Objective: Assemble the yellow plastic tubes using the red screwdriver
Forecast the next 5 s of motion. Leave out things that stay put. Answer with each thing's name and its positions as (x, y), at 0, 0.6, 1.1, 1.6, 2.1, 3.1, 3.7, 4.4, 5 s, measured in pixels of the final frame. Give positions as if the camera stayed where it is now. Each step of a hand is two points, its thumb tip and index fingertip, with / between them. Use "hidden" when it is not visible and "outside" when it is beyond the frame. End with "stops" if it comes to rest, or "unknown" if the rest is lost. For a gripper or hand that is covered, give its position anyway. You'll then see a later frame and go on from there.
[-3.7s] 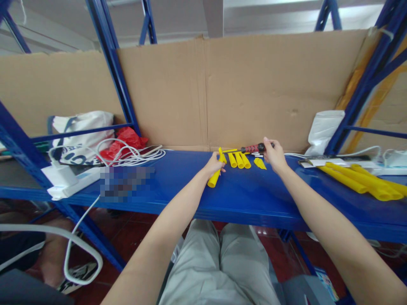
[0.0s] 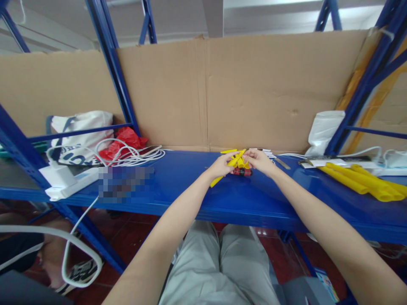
yellow T-shaped plastic tube: (228, 168) (227, 168) (222, 167) (222, 168) (224, 169) (235, 170) (236, 170) (226, 165) (231, 163)
thin metal blade: (245, 152) (246, 153) (247, 153) hidden hidden (283, 163) (283, 163) hidden hidden
left hand: (232, 170)/(240, 152) (232, 171)/(241, 153) (230, 164)/(230, 145) (230, 162)/(227, 145) (233, 164)/(231, 148) (246, 164)/(248, 154) (245, 163)/(251, 153) (233, 157)/(228, 145) (232, 166)/(241, 150)
right hand: (239, 156)/(244, 157) (240, 156)/(244, 158) (245, 154)/(249, 156) (278, 164)/(276, 167) (279, 165)/(277, 166) (244, 150)/(243, 156) (240, 149)/(241, 154) unknown

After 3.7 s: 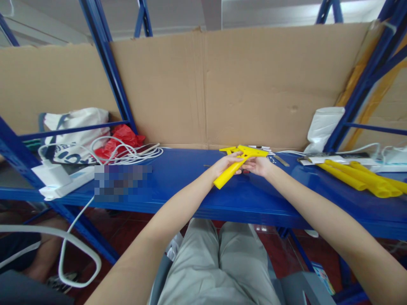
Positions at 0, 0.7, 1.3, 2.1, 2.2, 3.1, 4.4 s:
yellow T-shaped plastic tube: (235, 168) (224, 163) (230, 161) stops
left hand: (244, 160)/(249, 150) (231, 155)/(227, 143) (230, 164)/(240, 147) (228, 166)/(243, 152) (227, 166)/(243, 153) (228, 167)/(243, 154) (229, 166)/(244, 159)

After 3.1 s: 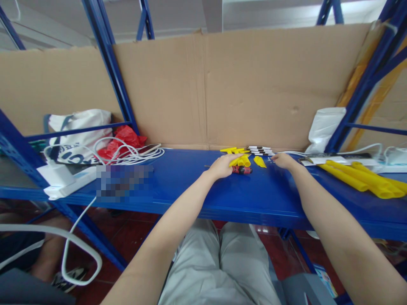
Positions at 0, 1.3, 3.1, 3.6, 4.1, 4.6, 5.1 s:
right hand: (275, 162)/(269, 164) (269, 158)/(263, 158) (285, 159)/(289, 161) (280, 161)/(286, 162) unknown

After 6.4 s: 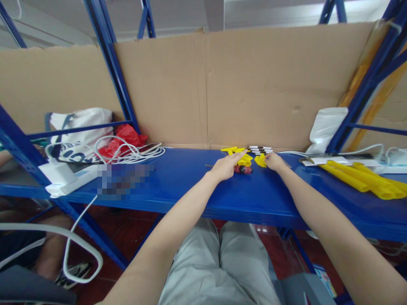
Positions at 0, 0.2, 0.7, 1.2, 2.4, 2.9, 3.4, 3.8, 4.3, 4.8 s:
yellow T-shaped plastic tube: (238, 161) (238, 161) (238, 161) (238, 161) (250, 152) (243, 148) (229, 156) (225, 154) stops
left hand: (229, 165)/(246, 151) (229, 165)/(246, 151) (230, 165)/(246, 152) (230, 165)/(246, 153) (240, 169)/(250, 160) (240, 168)/(245, 157) (230, 160)/(233, 152) (227, 159)/(228, 154) (230, 161)/(232, 163) (228, 160)/(230, 161)
right hand: (264, 160)/(262, 158) (261, 160)/(260, 161) (254, 162)/(252, 163) (252, 162)/(251, 161) (263, 140)/(262, 139) (245, 146)/(250, 134) (238, 150)/(231, 149) (242, 151)/(237, 155) (241, 158)/(240, 165) (239, 159)/(236, 163)

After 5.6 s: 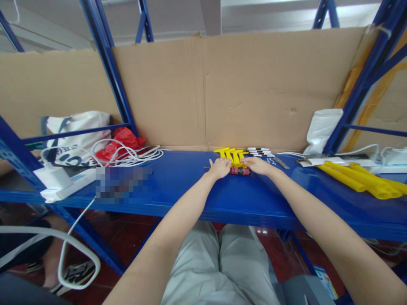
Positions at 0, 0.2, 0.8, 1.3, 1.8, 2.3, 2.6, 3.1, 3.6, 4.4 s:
yellow T-shaped plastic tube: (342, 178) (342, 178) (342, 178) (340, 177) (307, 149) (250, 160) (248, 157) (247, 163) (247, 164) (211, 148)
black and white card sleeve: hidden hidden (314, 161) (314, 161) (290, 139) (240, 144) (241, 147) (237, 144) (237, 145) (234, 152)
left hand: (229, 161)/(231, 162) (229, 161)/(232, 162) (233, 165)/(234, 167) (238, 169)/(236, 170) (242, 167)/(242, 160) (236, 159)/(234, 147) (236, 156)/(239, 147) (233, 152)/(236, 151) (237, 150)/(239, 149) (213, 139)/(217, 143)
right hand: (243, 161)/(237, 163) (244, 162)/(237, 163) (290, 145)/(290, 142) (335, 164)/(337, 163) (302, 151)/(307, 142) (247, 151)/(247, 142) (246, 156)/(246, 146) (238, 155)/(244, 147) (237, 155)/(243, 150) (241, 144)/(247, 153)

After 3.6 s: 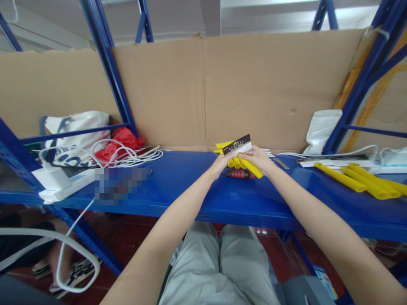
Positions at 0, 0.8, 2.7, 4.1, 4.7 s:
red and black screwdriver: (240, 175) (240, 175) (240, 175) (240, 173) (257, 152)
yellow T-shaped plastic tube: (247, 164) (212, 148) (217, 165) stops
black and white card sleeve: (237, 146) (234, 152) (285, 158) (288, 157) hidden
left hand: (237, 151)/(239, 150) (213, 140)/(217, 143) (219, 157)/(220, 152) (223, 155)/(227, 153) (222, 155)/(225, 154)
right hand: (237, 156)/(243, 150) (241, 145)/(247, 153) (285, 156)/(282, 157) (249, 175)/(251, 174) (264, 135)/(270, 144)

